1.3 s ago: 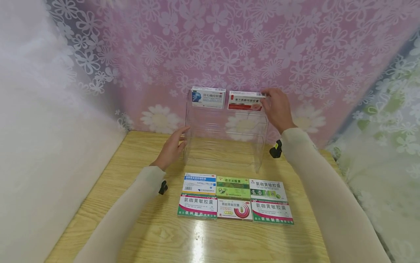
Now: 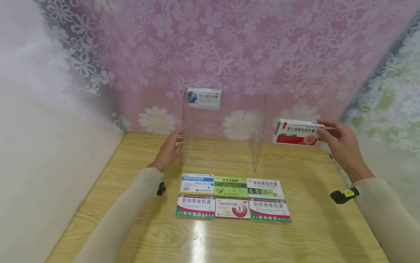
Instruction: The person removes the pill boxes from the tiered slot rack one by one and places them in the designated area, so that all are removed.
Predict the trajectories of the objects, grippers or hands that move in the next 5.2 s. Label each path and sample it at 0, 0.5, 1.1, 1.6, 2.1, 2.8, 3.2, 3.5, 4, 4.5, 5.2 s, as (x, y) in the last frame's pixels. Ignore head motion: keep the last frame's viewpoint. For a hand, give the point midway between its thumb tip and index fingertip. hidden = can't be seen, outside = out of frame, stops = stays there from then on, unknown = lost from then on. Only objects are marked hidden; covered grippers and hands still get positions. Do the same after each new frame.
red and white pill box: (297, 133) (309, 174) (303, 188) (300, 188) (294, 188) stops
right hand: (320, 126) (325, 165) (315, 180) (314, 179) (312, 179) (309, 148) (283, 113) (264, 103) (236, 97) (221, 94) (221, 93)

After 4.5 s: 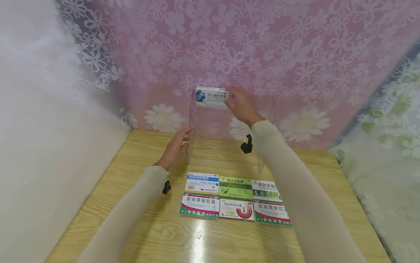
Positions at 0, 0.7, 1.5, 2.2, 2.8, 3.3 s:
white pill box with blue head graphic: (213, 98) (212, 98) (259, 96) (310, 157) (318, 213) (315, 215)
right hand: (230, 94) (230, 93) (282, 93) (331, 151) (333, 201) (333, 203)

